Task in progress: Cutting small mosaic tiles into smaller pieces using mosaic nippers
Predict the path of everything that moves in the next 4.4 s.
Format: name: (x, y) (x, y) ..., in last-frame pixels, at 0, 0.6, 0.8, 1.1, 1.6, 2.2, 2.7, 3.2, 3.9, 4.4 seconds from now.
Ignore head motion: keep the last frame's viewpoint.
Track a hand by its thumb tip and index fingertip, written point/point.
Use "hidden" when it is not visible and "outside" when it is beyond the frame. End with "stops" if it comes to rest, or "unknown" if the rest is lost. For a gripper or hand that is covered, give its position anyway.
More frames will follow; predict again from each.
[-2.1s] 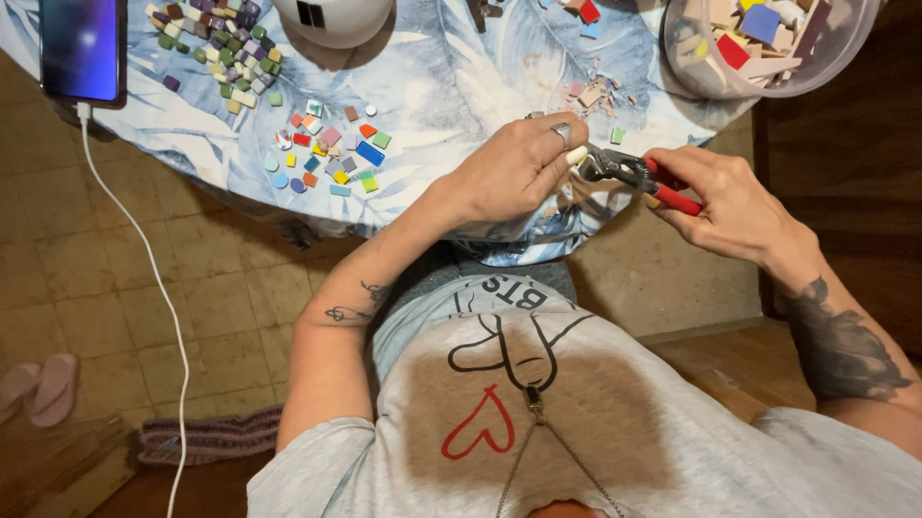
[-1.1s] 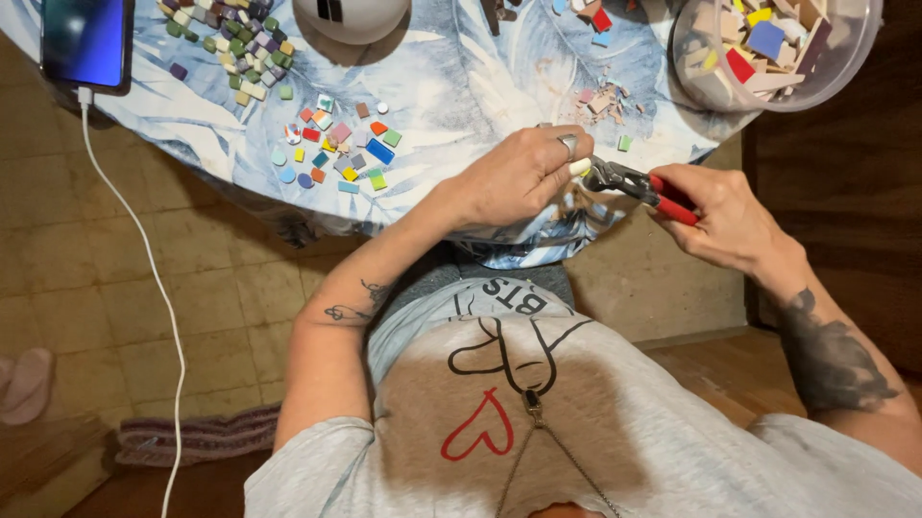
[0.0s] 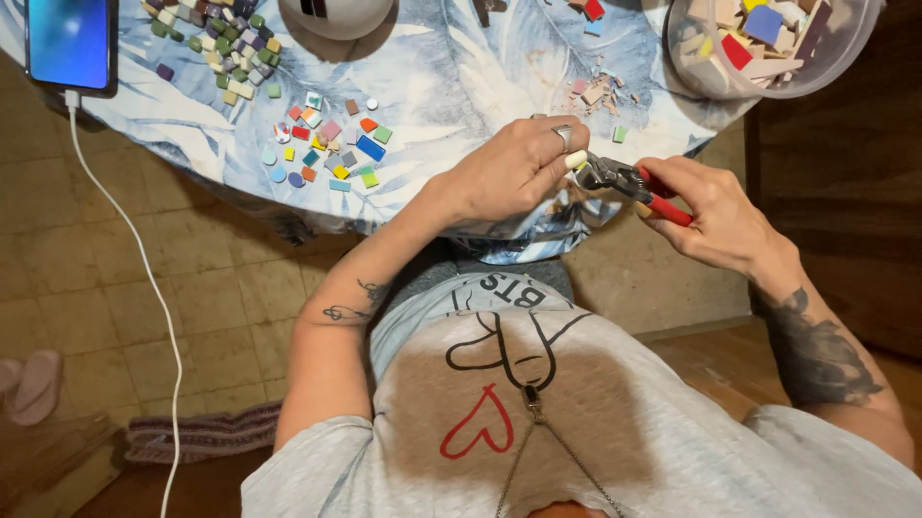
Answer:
left hand: (563, 165)/(561, 166) (566, 168)/(558, 171) (576, 152)/(570, 169) (568, 156)/(554, 179) (569, 153)/(554, 178) (581, 151)/(569, 166) (573, 153)/(568, 161) (568, 155)/(564, 161) (554, 160)/(541, 165) (554, 165)/(544, 167)

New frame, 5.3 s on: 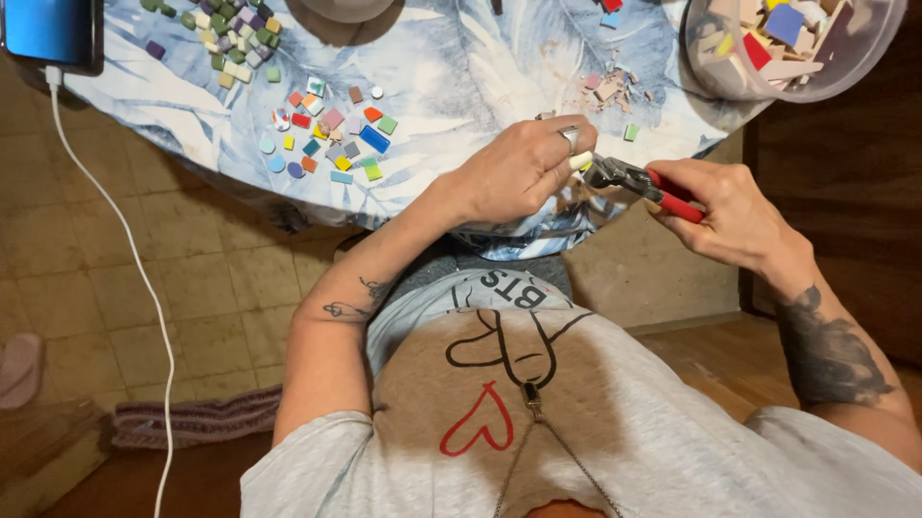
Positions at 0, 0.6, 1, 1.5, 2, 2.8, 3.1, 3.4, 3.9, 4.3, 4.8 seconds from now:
red-handled mosaic nippers: (645, 184) (642, 183) (642, 182) (683, 125) (693, 89) (704, 78) (690, 86) (651, 97) (666, 75) (653, 88) (662, 86)
small yellow tile piece: (586, 165) (584, 167) (582, 165) (487, 154) (381, 142) (276, 132) (243, 128) (272, 134) stops
left hand: (565, 166)/(557, 169) (562, 167)/(562, 166) (562, 165)/(556, 167) (581, 155)/(588, 167) (357, 147)/(367, 125) (343, 118)/(330, 96) (235, 137)/(228, 128) (259, 137)/(254, 133) (455, 14)/outside outside outside
right hand: (660, 207)/(647, 177) (659, 208)/(644, 175) (655, 206)/(642, 171) (655, 165)/(646, 150) (650, 122)/(649, 110) (651, 109)/(648, 88) (638, 117)/(638, 96) (616, 127)/(619, 95) (633, 111)/(621, 92) (625, 127)/(618, 102) (634, 123)/(619, 106)

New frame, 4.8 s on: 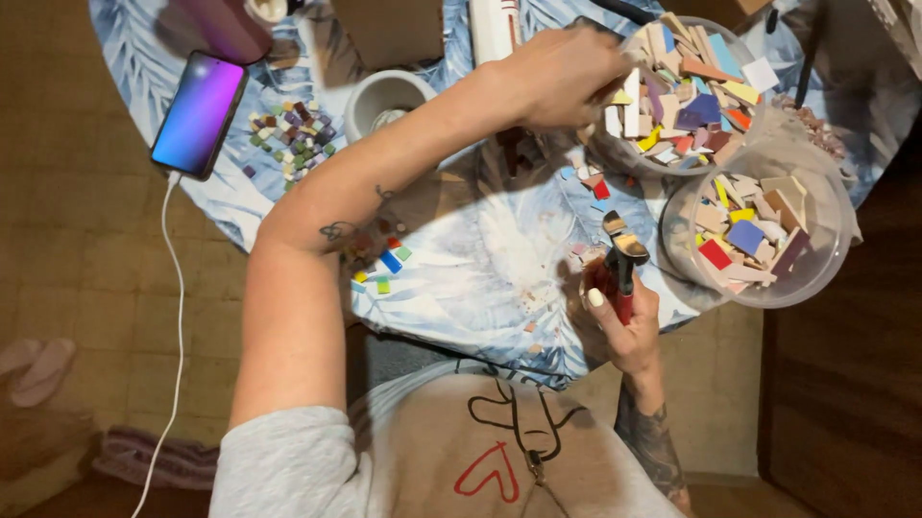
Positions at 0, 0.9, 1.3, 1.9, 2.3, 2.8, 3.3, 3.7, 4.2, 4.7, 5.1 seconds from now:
red-handled mosaic nippers: (622, 268) (565, 283) (533, 267) (743, 208) (717, 105) (726, 112) (673, 196) (669, 230) (625, 290) stops
small coral-red tile piece: hidden hidden hidden hidden hidden hidden (592, 229) (581, 252) (569, 267) (567, 274) (573, 276)
left hand: (585, 101)/(599, 92) (618, 111)/(631, 99) (519, 289)/(528, 275) (490, 272)/(497, 265) (486, 251)/(499, 246) (491, 255)/(507, 253) (566, 246)/(569, 232) (575, 255)/(579, 259) (563, 264)/(558, 275) (562, 268)/(554, 281) (565, 276)/(556, 281)
right hand: (595, 293)/(589, 274) (567, 300)/(581, 257) (537, 287)/(562, 239) (686, 222)/(724, 205) (675, 156)/(725, 131) (683, 145)/(732, 127) (600, 234)/(635, 210) (589, 259)/(619, 242) (640, 326)/(638, 282) (655, 330)/(642, 279) (653, 332)/(644, 286)

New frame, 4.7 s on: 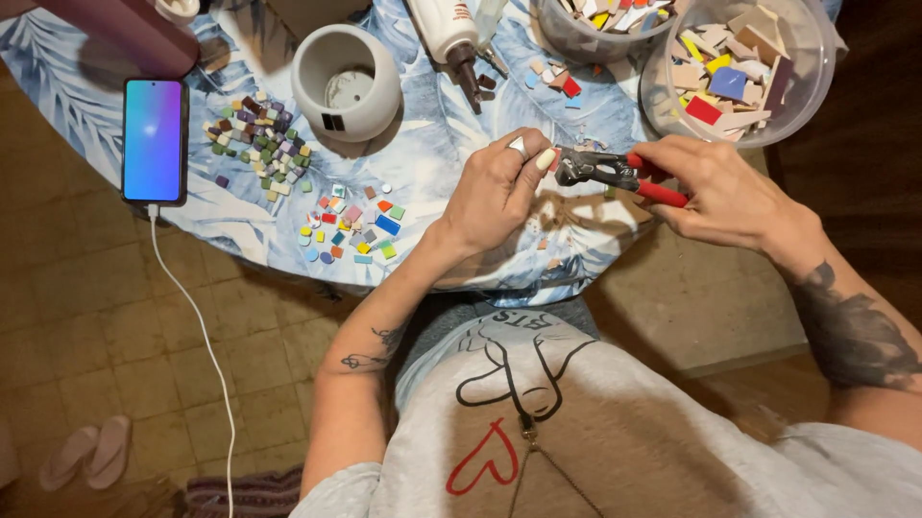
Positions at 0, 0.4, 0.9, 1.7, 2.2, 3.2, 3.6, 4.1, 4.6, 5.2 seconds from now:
red-handled mosaic nippers: (622, 173) (624, 177) (624, 181) (623, 191) (625, 187) (630, 187) (633, 184) (629, 186) stops
small coral-red tile piece: (555, 160) (561, 160) (566, 160) (566, 169) (568, 167) (562, 173) stops
left hand: (547, 154)/(544, 173) (553, 162)/(546, 174) (557, 162)/(553, 177) (559, 173)/(568, 157) (559, 168)/(563, 174) (553, 165)/(544, 195) (559, 169)/(571, 156) (560, 176)/(562, 183) (553, 173)/(564, 165) (557, 172)/(558, 181)
right hand: (661, 199)/(633, 153) (660, 201)/(637, 161) (659, 205)/(647, 186) (660, 214)/(650, 202) (658, 214)/(644, 188) (652, 215)/(644, 187) (654, 213)/(646, 183) (657, 216)/(641, 179) (652, 216)/(634, 181) (649, 214)/(641, 189)

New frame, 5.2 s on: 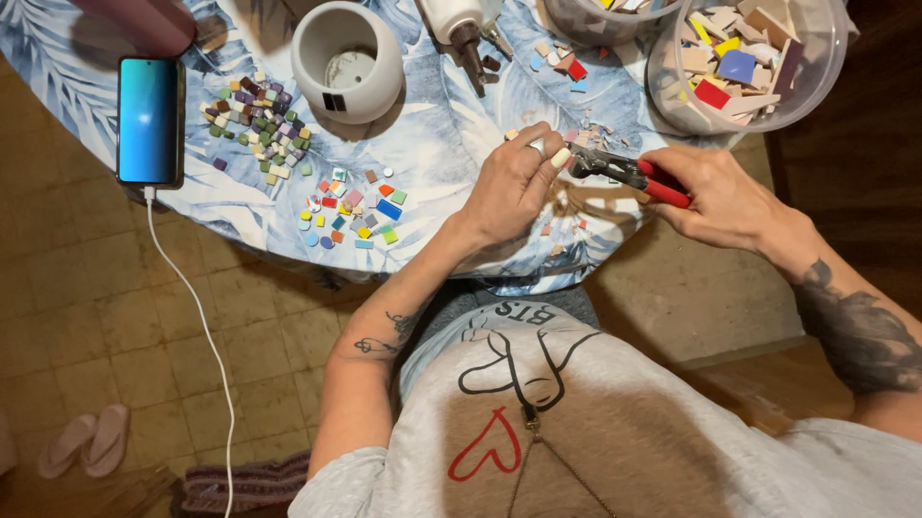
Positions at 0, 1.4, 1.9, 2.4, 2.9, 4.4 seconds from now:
red-handled mosaic nippers: (630, 173) (650, 159) (619, 161) (630, 140) (628, 153) (627, 170)
left hand: (563, 154)/(564, 164) (563, 167)/(569, 189) (549, 180)/(557, 189) (539, 145)/(539, 178) (552, 134)/(546, 157) (546, 160)/(539, 182)
right hand: (654, 200)/(647, 175) (566, 183)/(598, 167) (563, 182)/(578, 170) (622, 170)/(618, 137) (647, 179)/(636, 142) (657, 185)/(663, 181)

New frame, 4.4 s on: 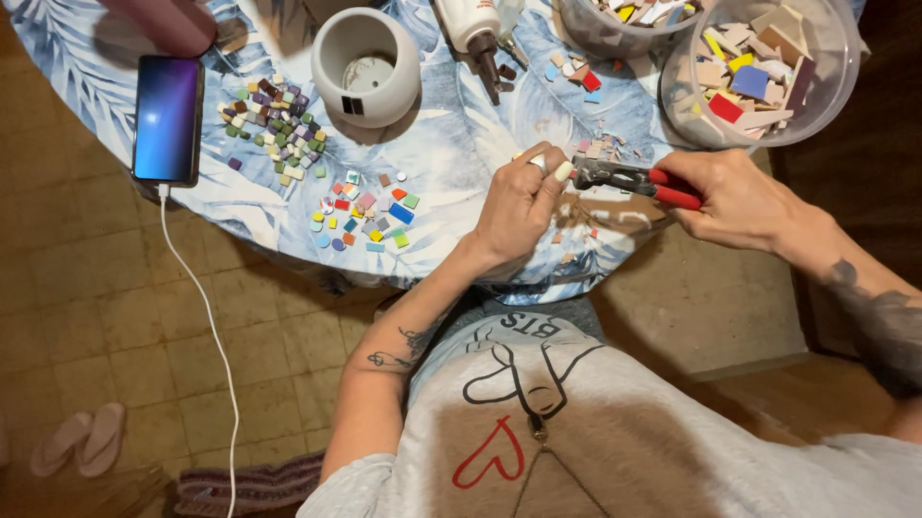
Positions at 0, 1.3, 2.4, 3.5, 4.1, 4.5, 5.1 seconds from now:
red-handled mosaic nippers: (640, 181) (654, 179) (742, 209) (768, 235) (764, 232) (768, 218) (746, 232)
small coral-red tile piece: (572, 173) (583, 176) hidden (346, 203) stops
left hand: (562, 169)/(554, 191) (586, 192)/(581, 197) (431, 229)/(404, 202) (579, 236)/(534, 176) (684, 176)/(669, 109) (638, 193)/(636, 180) unknown
right hand: (669, 197)/(675, 193) (660, 213)/(657, 179) (701, 235)/(691, 216) (732, 254)/(709, 234) (729, 252)/(707, 240) (728, 240)/(709, 226) (712, 251)/(693, 239)

